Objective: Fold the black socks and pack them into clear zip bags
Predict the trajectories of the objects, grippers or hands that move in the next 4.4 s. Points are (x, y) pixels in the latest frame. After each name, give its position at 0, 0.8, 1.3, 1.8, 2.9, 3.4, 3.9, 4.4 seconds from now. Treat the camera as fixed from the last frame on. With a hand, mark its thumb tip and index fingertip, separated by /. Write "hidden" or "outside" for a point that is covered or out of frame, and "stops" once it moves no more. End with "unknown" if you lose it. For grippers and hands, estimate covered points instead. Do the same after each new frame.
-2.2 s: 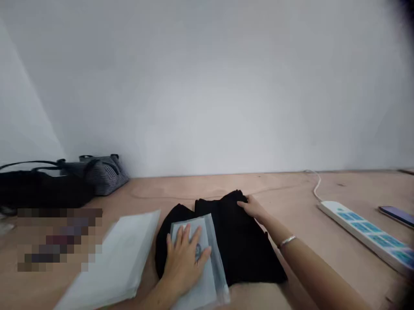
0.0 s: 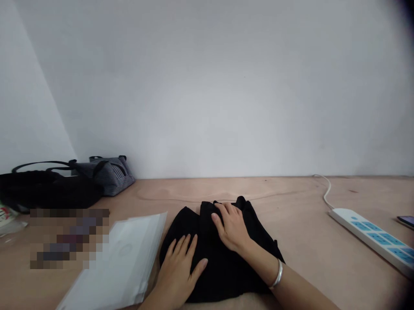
left hand: (205, 260)/(198, 237) (205, 260)/(198, 237) (204, 260)/(197, 236) (243, 239)/(237, 225) (200, 207)/(197, 202) (193, 204)/(194, 207) (191, 259)/(192, 264) (206, 267)/(209, 240)
right hand: (215, 215)/(214, 205) (246, 210)/(243, 203) (237, 221)/(235, 211) (244, 223)/(234, 214) (240, 212)/(232, 210) (259, 208)/(246, 200) (271, 268)/(267, 257) (233, 267)/(226, 238)

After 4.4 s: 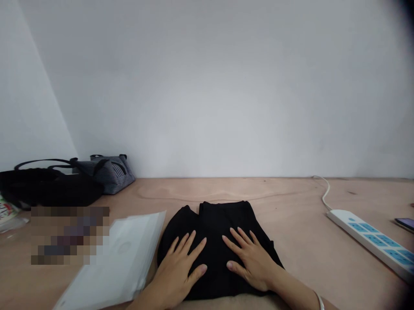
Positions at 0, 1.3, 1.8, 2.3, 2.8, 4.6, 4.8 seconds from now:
stack of black socks: (218, 250) (212, 197) (211, 187) stops
black sock: hidden hidden hidden (214, 209) (219, 253) (219, 264) (222, 258)
left hand: (203, 265)/(207, 239) (201, 215)/(200, 208) (201, 207)/(200, 199) (191, 226)/(201, 214) (217, 255)/(218, 237) unknown
right hand: (230, 265)/(224, 237) (221, 215)/(219, 205) (221, 203)/(218, 196) (229, 226)/(222, 216) (232, 232)/(228, 233) (274, 303)/(264, 298) (282, 257)/(263, 253)

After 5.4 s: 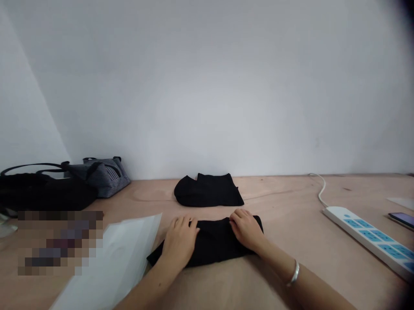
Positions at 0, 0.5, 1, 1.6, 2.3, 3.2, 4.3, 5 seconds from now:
black sock: (212, 241) (212, 240) (215, 239) (222, 236) (217, 236) (223, 237) (211, 235) (212, 239)
left hand: (195, 229)/(196, 222) (206, 248)/(203, 227) (184, 237)/(183, 224) (184, 238)/(180, 223) (197, 230)/(199, 222) (205, 245)/(201, 227) (197, 240)/(210, 237) (204, 255)/(208, 226)
right hand: (234, 223)/(231, 223) (239, 259)/(229, 237) (202, 247)/(201, 227) unknown

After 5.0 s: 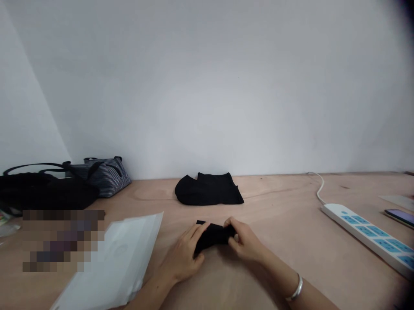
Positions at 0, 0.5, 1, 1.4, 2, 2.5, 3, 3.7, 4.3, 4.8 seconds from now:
clear zip bag with logo: (113, 259) (113, 259) (113, 259) (118, 256) (140, 253) (198, 250) (195, 252) (192, 250) (207, 230) (207, 229)
black sock: (213, 235) (216, 246) (213, 245) (226, 241) (229, 238) (234, 229) (227, 242) (225, 245) (225, 266) (221, 262)
left hand: (205, 250)/(209, 223) (202, 234)/(206, 220) (206, 243)/(208, 226) (153, 227)/(148, 230) (166, 220)/(162, 230) (211, 227)/(213, 235) (207, 230)/(210, 238) (216, 230)/(218, 236) (222, 236)/(224, 237) (216, 275)/(220, 241)
right hand: (233, 241)/(225, 231) (231, 233)/(225, 224) (218, 251)/(211, 234) (223, 236)/(225, 232) (222, 264)/(216, 231) (225, 233)/(223, 218) (223, 247)/(213, 236) (212, 255)/(206, 238) (230, 257)/(232, 242) (238, 290)/(217, 239)

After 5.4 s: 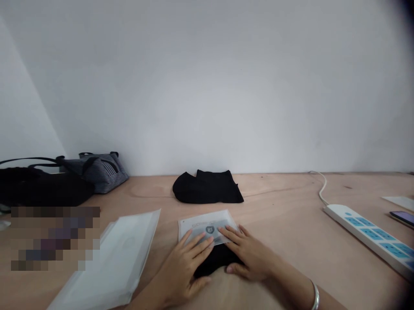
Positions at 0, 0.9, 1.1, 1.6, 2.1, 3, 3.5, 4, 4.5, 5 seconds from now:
clear zip bag with logo: (208, 234) (210, 239) (211, 239) (213, 240) (214, 236) (220, 242) (264, 246) (291, 231) stops
black sock: (213, 255) (212, 248) (213, 248) (211, 245) (212, 241) (218, 247) (261, 245) (287, 230) (284, 228) (284, 228)
black sock: hidden hidden hidden hidden hidden hidden hidden hidden (207, 189) (207, 201)
left hand: (207, 279)/(219, 245) (190, 261)/(210, 249) (189, 260)/(210, 239) (172, 266)/(192, 247) (178, 259)/(182, 269) (209, 275)/(210, 237) (207, 277)/(199, 231) (209, 275)/(198, 237) (191, 206)/(191, 200) (183, 216)/(189, 220)
right hand: (228, 274)/(219, 242) (229, 245)/(226, 252) (228, 251)/(225, 253) (203, 277)/(205, 256) (204, 259)/(207, 266) (213, 270)/(202, 234) (236, 241)/(240, 221) (251, 215)/(253, 204) (225, 203)/(221, 200) (231, 219)/(227, 220)

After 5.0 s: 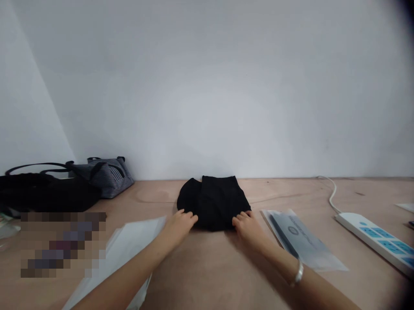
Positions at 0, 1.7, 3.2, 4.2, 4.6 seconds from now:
black sock: (213, 208) (218, 274) (219, 242) (222, 242) (224, 242)
right hand: (239, 227)/(235, 228) outside (211, 249)/(207, 231) (195, 253)/(193, 231) (244, 233)/(244, 220)

